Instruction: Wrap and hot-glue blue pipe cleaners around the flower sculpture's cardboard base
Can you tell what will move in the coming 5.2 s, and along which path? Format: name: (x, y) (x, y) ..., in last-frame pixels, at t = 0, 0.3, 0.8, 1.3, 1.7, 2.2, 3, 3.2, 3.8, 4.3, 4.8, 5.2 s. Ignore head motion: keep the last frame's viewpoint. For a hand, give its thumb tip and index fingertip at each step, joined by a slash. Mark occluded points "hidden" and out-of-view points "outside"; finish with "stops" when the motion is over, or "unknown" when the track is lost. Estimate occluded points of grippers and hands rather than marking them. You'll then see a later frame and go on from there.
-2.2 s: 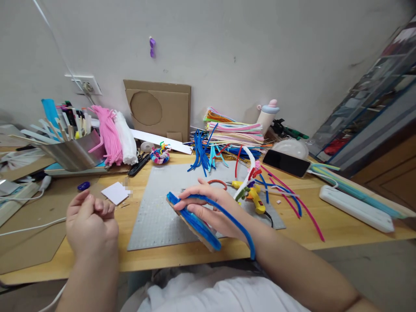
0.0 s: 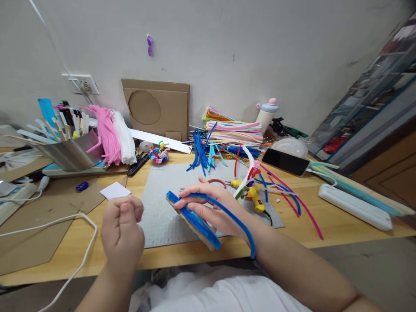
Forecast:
flower sculpture with round cardboard base: (194, 222) (194, 222) (194, 222) (194, 222) (194, 222) (194, 222) (195, 220) (195, 220) (176, 205) (184, 207) stops
long blue pipe cleaner: (234, 218) (234, 217) (233, 217) (233, 217) (233, 218) (234, 217) (235, 216) (235, 216) (240, 224) (244, 229) (245, 228) (242, 235)
left hand: (129, 201)/(135, 215) (141, 188)/(141, 192) (148, 196)/(142, 189) (143, 191)/(141, 185) (149, 194)/(145, 183) (144, 192)/(137, 207) (194, 234)/(158, 194) unknown
right hand: (185, 205)/(180, 200) (186, 205)/(181, 200) (186, 205)/(180, 200) (185, 206)/(180, 200) (186, 206)/(181, 200) (186, 206)/(180, 200) (191, 204)/(183, 193) (190, 205)/(182, 194) (193, 212)/(182, 210) (199, 217)/(193, 217) (199, 215)/(192, 215) (204, 220)/(196, 225)

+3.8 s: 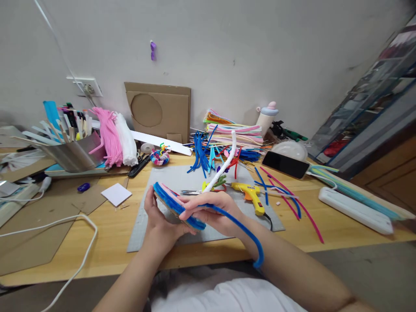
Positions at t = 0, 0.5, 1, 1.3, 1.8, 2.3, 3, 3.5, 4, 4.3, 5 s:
flower sculpture with round cardboard base: (177, 206) (185, 208) (185, 210) (184, 211) (184, 212) (185, 211) (182, 213) (184, 209) (191, 207) stops
long blue pipe cleaner: (240, 225) (245, 231) (245, 229) (242, 237) (232, 269) (234, 243) (235, 242) (239, 238) (246, 234) (243, 233) (238, 232)
yellow hot glue gun: (250, 192) (250, 192) (250, 192) (250, 192) (250, 192) (250, 192) (265, 189) (279, 187) (259, 223) (239, 235) (246, 231)
right hand: (194, 213)/(183, 212) (200, 219)/(194, 218) (200, 217)/(193, 217) (205, 222)/(197, 226) (224, 275)/(214, 279) (257, 199)/(252, 196) (269, 200)/(272, 197) (285, 199)/(278, 194) (258, 224)/(253, 220) (244, 234)/(249, 237) (237, 232)/(254, 242)

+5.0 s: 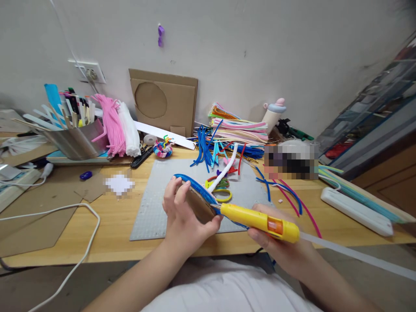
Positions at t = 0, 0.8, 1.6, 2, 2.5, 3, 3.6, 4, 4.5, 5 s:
long blue pipe cleaner: (243, 225) (275, 259) (259, 238) (252, 230) (246, 227) (244, 225) (260, 221) (250, 243) (238, 241) (237, 225)
yellow hot glue gun: (262, 223) (266, 223) (273, 236) (334, 197) (260, 190) (246, 186) (246, 186) (246, 186) hidden hidden
left hand: (216, 211)/(190, 182) (214, 212)/(192, 182) (215, 212)/(192, 182) (214, 211)/(189, 182) (206, 208)/(179, 180) (207, 208)/(180, 180) (209, 207)/(179, 181) (207, 209)/(180, 181) (212, 209)/(183, 182) (213, 210)/(187, 183)
right hand: (243, 226)/(259, 236) (248, 229)/(272, 236) (253, 242)/(273, 243) (310, 195)/(294, 198) (261, 198)/(255, 197) (254, 226)/(229, 209) (225, 213)/(218, 204) (227, 224)/(220, 231) (208, 206)/(204, 213) (201, 195)/(198, 200)

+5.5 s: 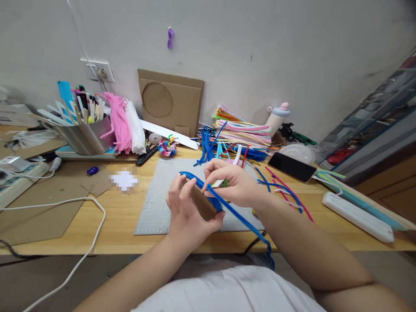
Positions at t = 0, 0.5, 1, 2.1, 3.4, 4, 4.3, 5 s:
long blue pipe cleaner: (244, 219) (245, 205) (247, 205) (252, 206) (253, 240) stops
yellow hot glue gun: hidden hidden hidden hidden hidden (251, 191) (252, 192) (344, 183)
left hand: (216, 209)/(195, 181) (217, 210)/(195, 181) (220, 211)/(197, 186) (212, 200)/(184, 171) (214, 202)/(180, 174) (214, 207)/(182, 176) stops
right hand: (205, 192)/(203, 193) (200, 192)/(201, 191) (204, 191)/(205, 192) (206, 197)/(207, 195) (224, 208)/(218, 214) (251, 195)/(262, 205) (256, 203)/(261, 205) (326, 197)/(314, 190)

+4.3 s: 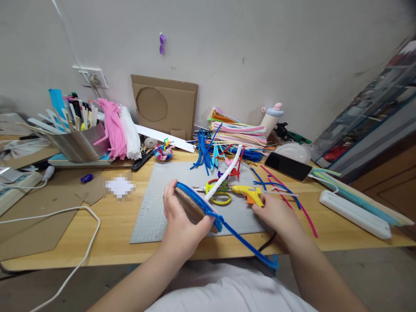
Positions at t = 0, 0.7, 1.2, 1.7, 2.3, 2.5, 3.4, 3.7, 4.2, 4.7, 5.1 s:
flower sculpture with round cardboard base: (196, 205) (198, 207) (204, 207) (211, 207) stops
long blue pipe cleaner: (246, 243) (248, 244) (255, 249) (262, 249) (267, 252) (268, 253) (264, 250) (264, 250) (263, 250) stops
yellow hot glue gun: (250, 193) (338, 183) (281, 204) (288, 238) (292, 250) (295, 253) (291, 242) (294, 245) (290, 244) (287, 240) (281, 232)
left hand: (208, 211)/(176, 182) (210, 213)/(178, 182) (215, 218)/(186, 182) (222, 221)/(197, 182) (224, 223)/(199, 183) (224, 224)/(199, 184) (228, 226)/(200, 185) stops
right hand: (254, 204)/(259, 206) (321, 198)/(309, 191) (264, 218)/(256, 209) (271, 246)/(283, 254) (273, 254)/(284, 264) (274, 257)/(289, 267) (267, 244)/(287, 255) (272, 250)/(275, 250) (270, 252)/(282, 258) (266, 247)/(281, 257) (261, 237)/(276, 248)

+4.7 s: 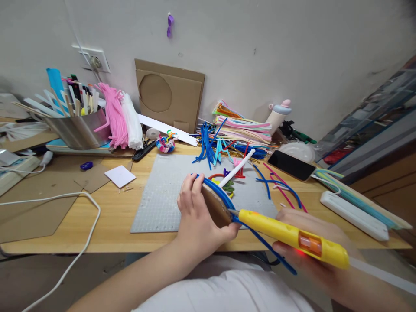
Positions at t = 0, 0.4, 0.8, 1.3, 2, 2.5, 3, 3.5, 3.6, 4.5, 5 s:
yellow hot glue gun: (294, 237) (288, 228) (284, 224) (285, 225) (269, 208) (254, 196) (250, 184) (239, 179) (239, 177) (245, 179) (263, 193)
left hand: (230, 219)/(203, 177) (230, 221)/(203, 177) (233, 220)/(202, 181) (234, 220)/(203, 184) (238, 221)/(203, 184) (237, 221)/(202, 185) (240, 224)/(204, 191) (240, 223)/(206, 194) (240, 224)/(206, 194) (240, 224)/(208, 197) (240, 225)/(207, 198)
right hand: (272, 242)/(286, 253) (267, 232)/(282, 244) (263, 230)/(266, 229) (264, 229)/(266, 229) (248, 212)/(273, 225) (237, 203)/(262, 212) (236, 191)/(236, 195) (228, 187)/(229, 190) (228, 184)/(227, 185) (230, 189)/(231, 189) (246, 201)/(253, 206)

